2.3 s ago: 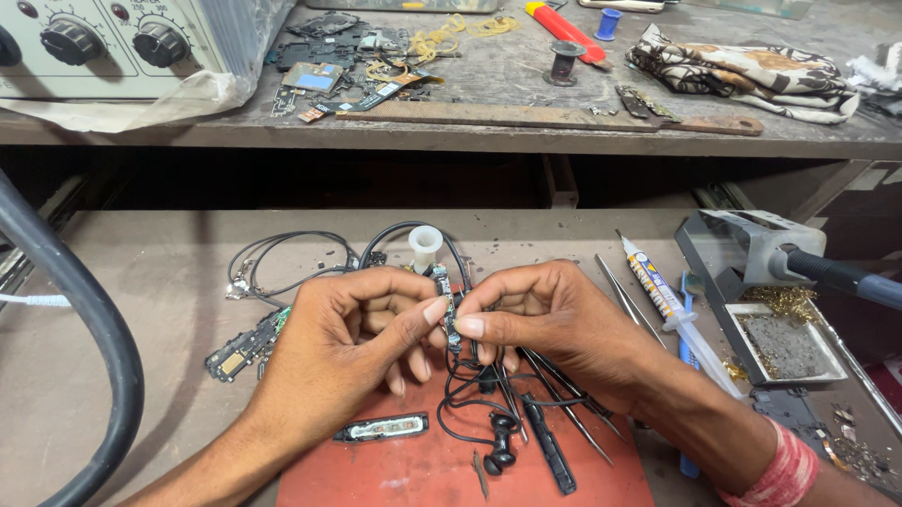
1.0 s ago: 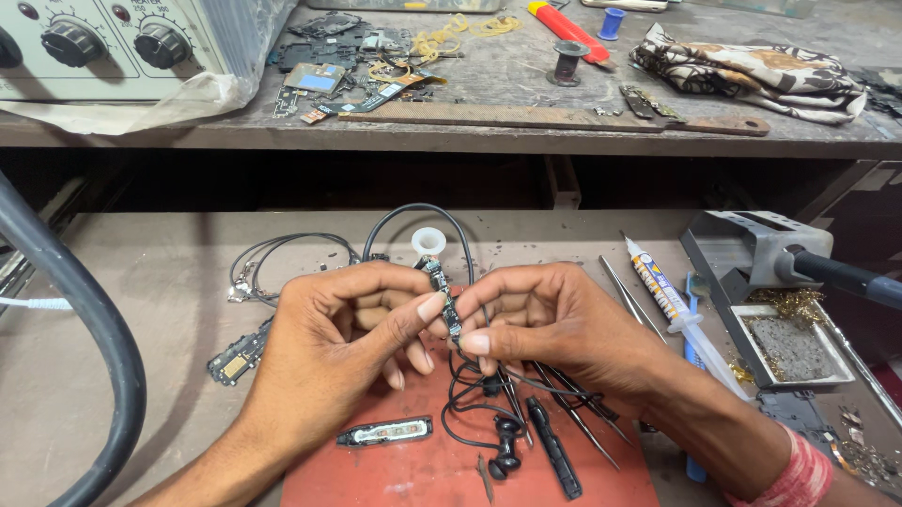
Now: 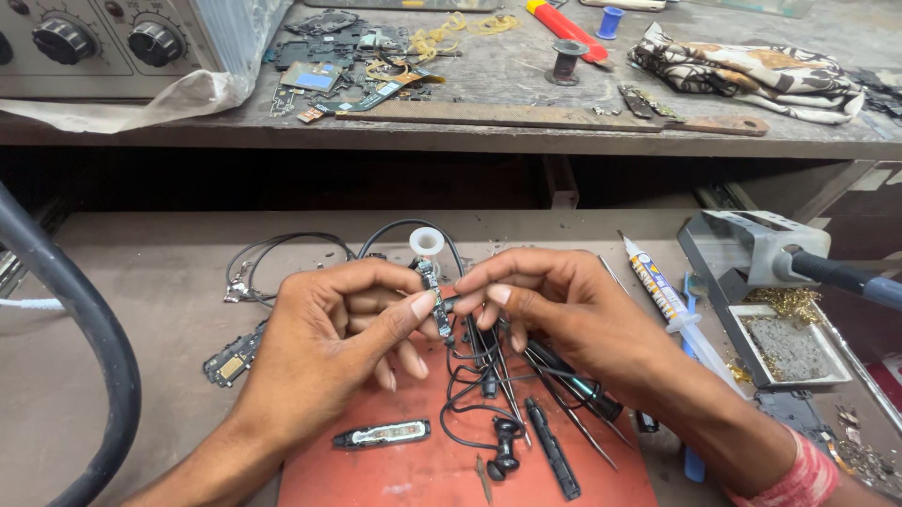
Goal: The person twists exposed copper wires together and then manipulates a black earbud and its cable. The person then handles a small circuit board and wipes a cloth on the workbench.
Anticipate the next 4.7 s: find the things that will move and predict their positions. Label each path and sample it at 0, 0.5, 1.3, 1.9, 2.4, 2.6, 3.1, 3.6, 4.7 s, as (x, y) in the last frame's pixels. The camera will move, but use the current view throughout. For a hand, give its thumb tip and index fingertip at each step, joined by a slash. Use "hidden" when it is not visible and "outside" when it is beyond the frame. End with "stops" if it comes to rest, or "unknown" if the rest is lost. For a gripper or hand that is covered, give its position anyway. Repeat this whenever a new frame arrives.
small narrow circuit board with black earphone cable: (437, 304) (443, 335) (449, 365) (473, 360) hidden hidden hidden hidden hidden
left hand: (424, 306)/(436, 299) (433, 328)/(439, 333) (442, 338)/(425, 348) (467, 330)/(453, 330) (602, 291)/(590, 283) (712, 268)/(716, 233) outside outside outside
right hand: (490, 294)/(460, 291) (496, 302)/(513, 273) (473, 350)/(463, 339) (514, 331)/(506, 319) (631, 292)/(611, 265) (735, 265)/(717, 223) outside outside outside

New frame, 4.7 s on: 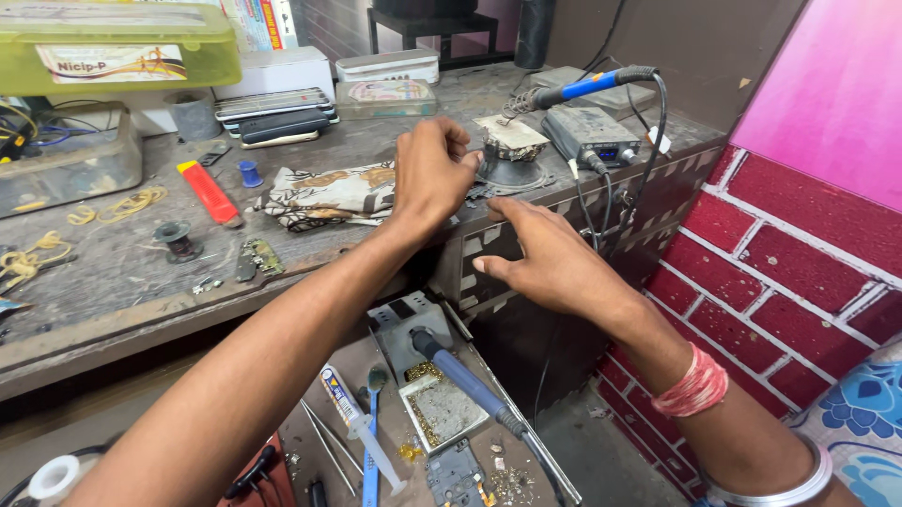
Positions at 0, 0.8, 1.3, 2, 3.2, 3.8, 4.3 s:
white and brown patterned cloth: (335, 194) (335, 194) (335, 194) (355, 194) (355, 198) (348, 197) (345, 198)
left hand: (478, 153)/(463, 142) (431, 165)/(430, 166) (329, 217)/(323, 217) (325, 243)/(333, 232) (309, 237)/(318, 225) (317, 219)/(319, 214) (305, 211)/(293, 211)
right hand: (478, 262)/(491, 198) (461, 250)/(478, 182) (382, 287)/(388, 202) (351, 301)/(372, 230) (350, 312)/(348, 234) (347, 314)/(344, 235) (349, 315)/(340, 236)

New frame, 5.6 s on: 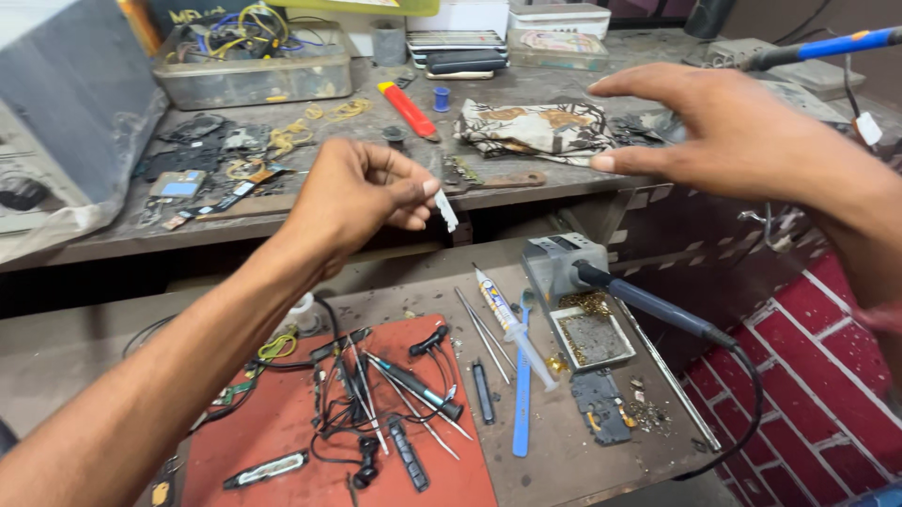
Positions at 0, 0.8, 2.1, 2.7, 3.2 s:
small silver razor blade piece: (445, 210) (322, 361) (334, 361) (347, 356) (413, 320)
left hand: (430, 180)/(429, 187) (293, 345)/(285, 336) (169, 372)/(172, 413) (210, 399)/(223, 371) (246, 397)/(250, 384)
right hand: (603, 170)/(604, 88) (323, 417)/(326, 353) (348, 380)/(349, 363) (356, 373)/(362, 360) (414, 339)/(418, 330)

